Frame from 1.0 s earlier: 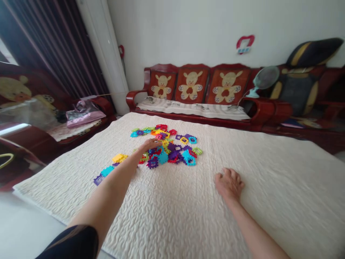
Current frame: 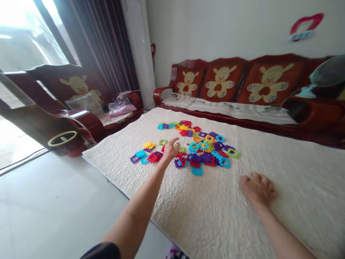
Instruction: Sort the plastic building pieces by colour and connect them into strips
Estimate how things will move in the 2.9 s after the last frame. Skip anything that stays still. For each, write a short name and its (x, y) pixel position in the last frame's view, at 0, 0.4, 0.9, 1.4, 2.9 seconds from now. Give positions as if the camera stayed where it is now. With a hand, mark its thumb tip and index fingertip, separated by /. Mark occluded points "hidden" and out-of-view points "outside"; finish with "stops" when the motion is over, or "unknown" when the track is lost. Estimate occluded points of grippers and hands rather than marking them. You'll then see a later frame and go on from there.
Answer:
red plastic building piece: (154, 158) (154, 158) (157, 160) hidden (164, 162)
left hand: (176, 145)/(177, 140) (139, 164)/(142, 150) (161, 142)/(161, 139) (183, 139)/(181, 137) unknown

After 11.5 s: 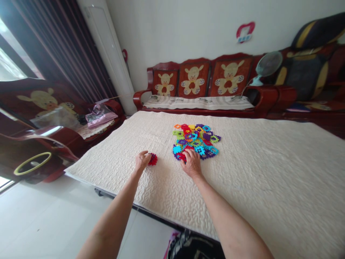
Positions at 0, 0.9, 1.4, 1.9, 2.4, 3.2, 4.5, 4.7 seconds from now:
red plastic building piece: (153, 160) (156, 156) (158, 154) (202, 160) (221, 164) (226, 155) (238, 148) (238, 148)
purple plastic frame piece: (154, 156) (157, 154) (159, 153) (203, 158) (221, 162) (227, 153) (239, 147) (238, 147)
left hand: (149, 154)/(148, 152) (157, 157)/(154, 153) (160, 155)/(155, 149) (202, 161)/(200, 151) (218, 167)/(218, 157) (223, 159)/(222, 148) (230, 154)/(230, 143) (230, 153)/(230, 143)
right hand: (182, 159)/(182, 154) (215, 174)/(215, 164) (251, 176)/(249, 173) (251, 176)/(250, 173) (254, 177)/(250, 173) (260, 157)/(254, 156) (282, 162)/(278, 159) (282, 162)/(277, 159)

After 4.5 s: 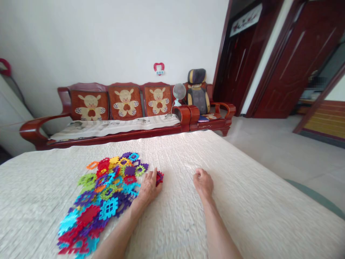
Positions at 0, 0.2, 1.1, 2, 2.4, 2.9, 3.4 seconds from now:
red plastic building piece: (159, 177) (158, 178) outside (132, 239) (122, 240) (183, 192) (209, 184)
purple plastic frame piece: (161, 174) (160, 174) (154, 215) (154, 202) (146, 203) (185, 179) (210, 175)
left hand: (158, 183)/(157, 169) (157, 182)/(156, 168) (150, 235)/(147, 208) (150, 219)/(148, 192) (126, 218)/(133, 197) (135, 211)/(144, 198) (140, 206)/(148, 199)
right hand: (198, 174)/(195, 171) (198, 174)/(195, 171) (196, 191)/(197, 181) (193, 196)/(190, 191) (138, 218)/(149, 188) (184, 186)/(187, 176) (206, 181)/(212, 175)

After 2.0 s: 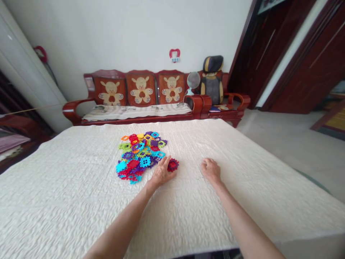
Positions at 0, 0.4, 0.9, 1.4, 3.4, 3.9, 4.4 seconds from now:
red plastic building piece: (172, 165) (169, 165) (197, 155) (216, 154) hidden hidden (274, 142)
purple plastic frame piece: (175, 163) (170, 162) (195, 154) (216, 155) hidden (285, 156) (285, 156)
left hand: (172, 173)/(170, 157) (156, 171)/(160, 159) (161, 168)/(167, 160) (163, 166)/(169, 163) unknown
right hand: (203, 163)/(201, 161) (164, 170)/(171, 154) (196, 157)/(199, 151) (213, 156)/(219, 152) unknown

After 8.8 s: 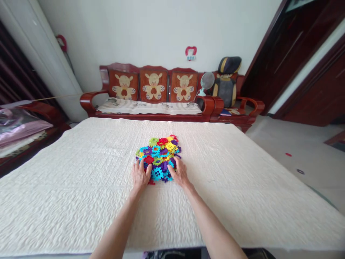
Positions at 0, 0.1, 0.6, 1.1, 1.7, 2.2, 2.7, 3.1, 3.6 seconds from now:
pile of colourful plastic building pieces: (159, 158) (159, 158) (156, 160) (154, 162) (154, 164) (154, 165) (151, 162) (151, 161) (149, 158)
left hand: (149, 165)/(144, 159) (149, 162)/(144, 157) (139, 150)/(139, 149) (134, 148)/(135, 148) (132, 149)/(133, 148) (132, 148)/(133, 147) (134, 152)/(133, 150) (146, 185)/(139, 168) (144, 175)/(140, 160)
right hand: (169, 166)/(173, 158) (168, 164)/(171, 156) (174, 148)/(175, 143) (166, 144)/(168, 140) (161, 136)/(162, 137) (162, 140)/(163, 138) (165, 165)/(169, 155) (157, 194)/(164, 164) (150, 191)/(154, 165)

